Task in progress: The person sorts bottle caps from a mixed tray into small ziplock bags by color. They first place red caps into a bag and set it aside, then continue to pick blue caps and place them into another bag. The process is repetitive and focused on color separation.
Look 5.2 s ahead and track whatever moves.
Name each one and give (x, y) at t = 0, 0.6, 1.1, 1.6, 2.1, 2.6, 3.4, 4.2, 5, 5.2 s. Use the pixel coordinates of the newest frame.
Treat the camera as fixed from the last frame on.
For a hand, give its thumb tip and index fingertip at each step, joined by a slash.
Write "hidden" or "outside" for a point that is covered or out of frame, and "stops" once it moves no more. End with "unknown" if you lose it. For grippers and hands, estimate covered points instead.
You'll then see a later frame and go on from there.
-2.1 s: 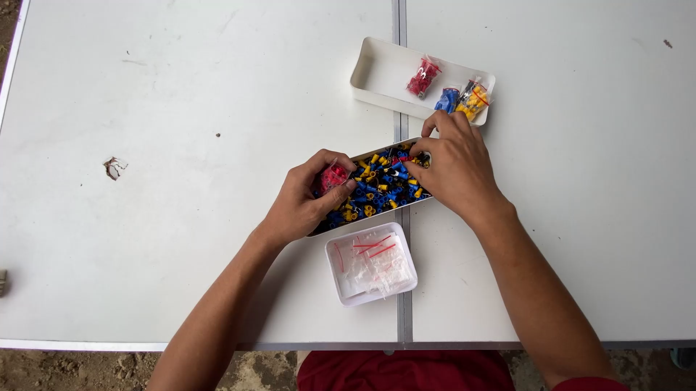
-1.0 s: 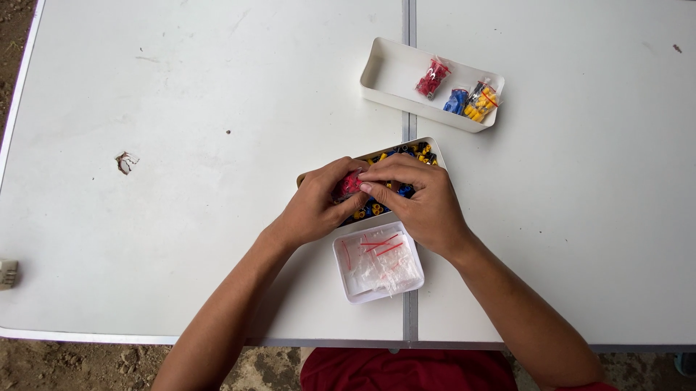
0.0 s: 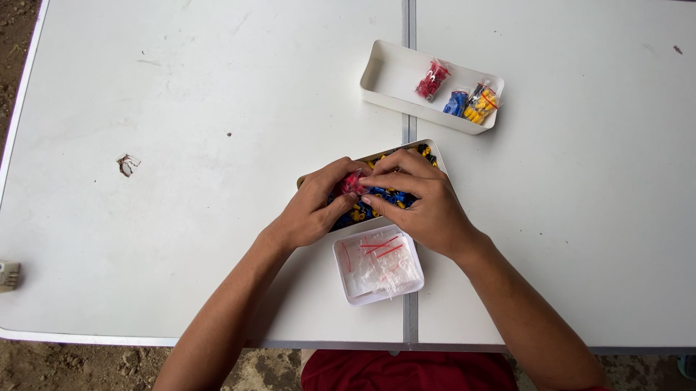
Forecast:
left hand: (354, 193)/(373, 173) (353, 188)/(375, 171) (345, 194)/(373, 174) (350, 188)/(375, 174) (356, 184)/(380, 163) (362, 185)/(381, 162) (366, 190)/(384, 160) (360, 192)/(383, 159) (361, 193)/(382, 162) (352, 179)/(371, 157)
right hand: (366, 196)/(361, 182) (360, 193)/(356, 183) (361, 193)/(356, 177) (362, 188)/(360, 180) (363, 190)/(364, 180) (366, 187)/(361, 181) (365, 189)/(364, 175) (361, 186)/(356, 174) (362, 189)/(355, 180) (402, 159)/(391, 141)

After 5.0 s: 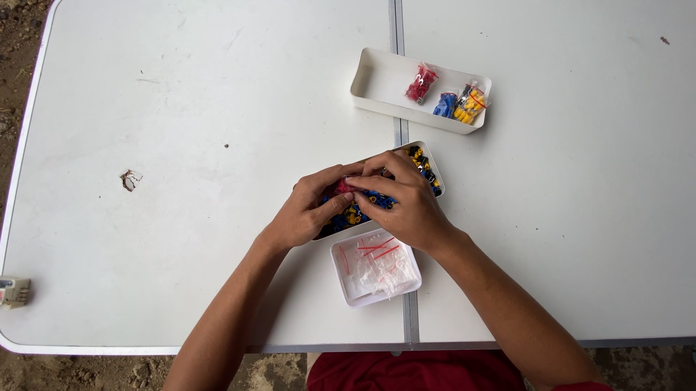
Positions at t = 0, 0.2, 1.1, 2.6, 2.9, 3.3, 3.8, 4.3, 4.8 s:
small red cap: hidden hidden (391, 164) (349, 192) hidden hidden hidden hidden hidden
small red cap: hidden hidden hidden hidden hidden (392, 166) (390, 166) (362, 179) (356, 184)
left hand: (355, 197)/(374, 166) (345, 184)/(363, 161) (352, 190)/(352, 160) (340, 192)/(364, 169) (344, 192)/(367, 173) (336, 182)/(356, 168) (335, 183)/(355, 167) (357, 203)/(365, 177) (358, 201)/(366, 179)
right hand: (356, 193)/(348, 184) (393, 161)/(380, 145) (397, 165)/(393, 156) (351, 192)/(351, 190) (351, 194)/(355, 193) (404, 167)/(397, 162) (399, 165)/(389, 162) (371, 179)/(357, 172) (365, 188)/(356, 181)

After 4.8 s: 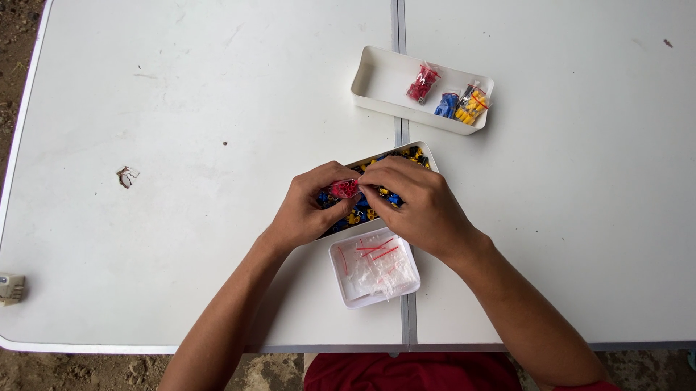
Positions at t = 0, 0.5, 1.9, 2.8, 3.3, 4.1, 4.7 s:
small ziplock bag of red caps: (345, 189) (342, 190) (350, 179) (349, 174) (341, 173) (435, 88) (433, 91)
left hand: (358, 201)/(367, 178) (357, 200)/(366, 177) (355, 189)/(359, 166) (359, 183)/(364, 161) (355, 180)/(359, 158) (361, 156)/(361, 133) (350, 166)/(355, 151)
right hand: (366, 188)/(357, 181) (357, 190)/(354, 191) (367, 184)/(365, 170) (366, 180)/(362, 171) (360, 182)/(366, 168) (453, 89)/(450, 85) (470, 82)/(464, 77)

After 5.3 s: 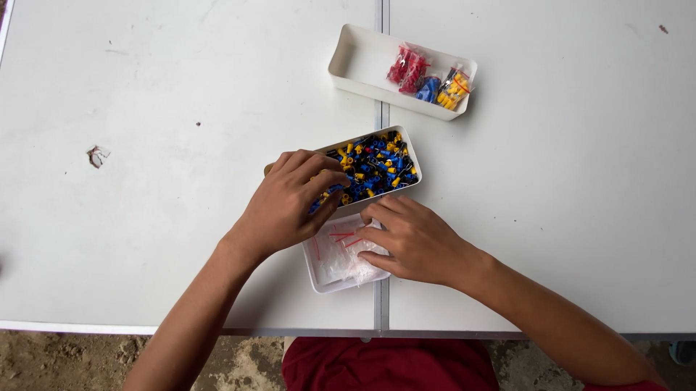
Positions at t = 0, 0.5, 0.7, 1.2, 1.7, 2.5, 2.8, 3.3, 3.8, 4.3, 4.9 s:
clear ziplock bag with red seal: (361, 252) (356, 232) (374, 212) (354, 170) (361, 135) (317, 154) (320, 153) (319, 148) (326, 154) (291, 133) (300, 138)
clear ziplock bag with red seal: hidden hidden (348, 238) (319, 254) stops
left hand: (340, 193)/(344, 183) (366, 246)/(360, 215) (359, 224)/(363, 214) (367, 191)/(349, 184) (350, 154)/(354, 149) (317, 160)/(308, 152) (320, 166)/(311, 160) (311, 163)/(306, 161) (336, 171)/(322, 132) (304, 141)/(288, 111) (314, 145)/(298, 119)
right hand: (363, 251)/(363, 238) (375, 230)/(370, 223) (387, 208)/(379, 202) (374, 177)/(371, 176) (356, 152)/(351, 151) (324, 157)/(327, 158) (331, 152)/(333, 154) (327, 166)/(324, 160) (333, 154)/(317, 153) (411, 140)/(395, 133) (345, 183)/(327, 167)

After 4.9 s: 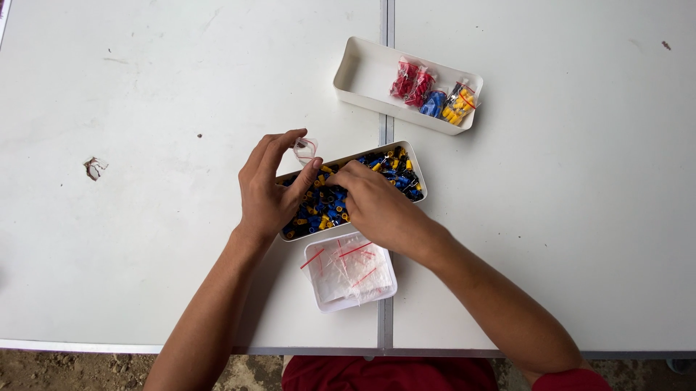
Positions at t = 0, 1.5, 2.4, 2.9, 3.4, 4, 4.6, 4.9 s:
right hand: (350, 195)/(331, 178) (397, 173)/(387, 162) (381, 176)/(369, 168) (399, 174)/(383, 163) (394, 169)/(381, 163) (410, 165)/(399, 160) (408, 180)/(408, 174) (410, 174)/(407, 165)

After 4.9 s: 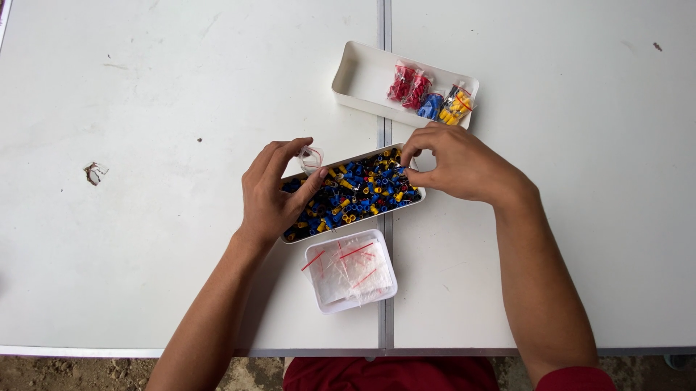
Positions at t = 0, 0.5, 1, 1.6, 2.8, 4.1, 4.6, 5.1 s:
clear ziplock bag with red seal: (311, 160) (323, 171) (336, 180) (321, 168) (324, 170) (328, 174) (306, 159) (285, 147)
small blue cap: (403, 169) (390, 175) (388, 173) hidden hidden hidden hidden hidden
left hand: (324, 166)/(308, 138) (338, 180)/(326, 149) (348, 192)/(340, 160) (333, 176)/(324, 147) (337, 178)/(327, 148) (341, 183)/(332, 154) (321, 165)/(307, 136) (302, 150)/(285, 125)
right hand: (407, 176)/(404, 167) (399, 179)/(389, 169) (398, 177)/(391, 168) (386, 162)/(387, 157) (388, 176)/(382, 168) (393, 161)/(380, 152) (391, 180)/(378, 180) (356, 204)/(348, 198)

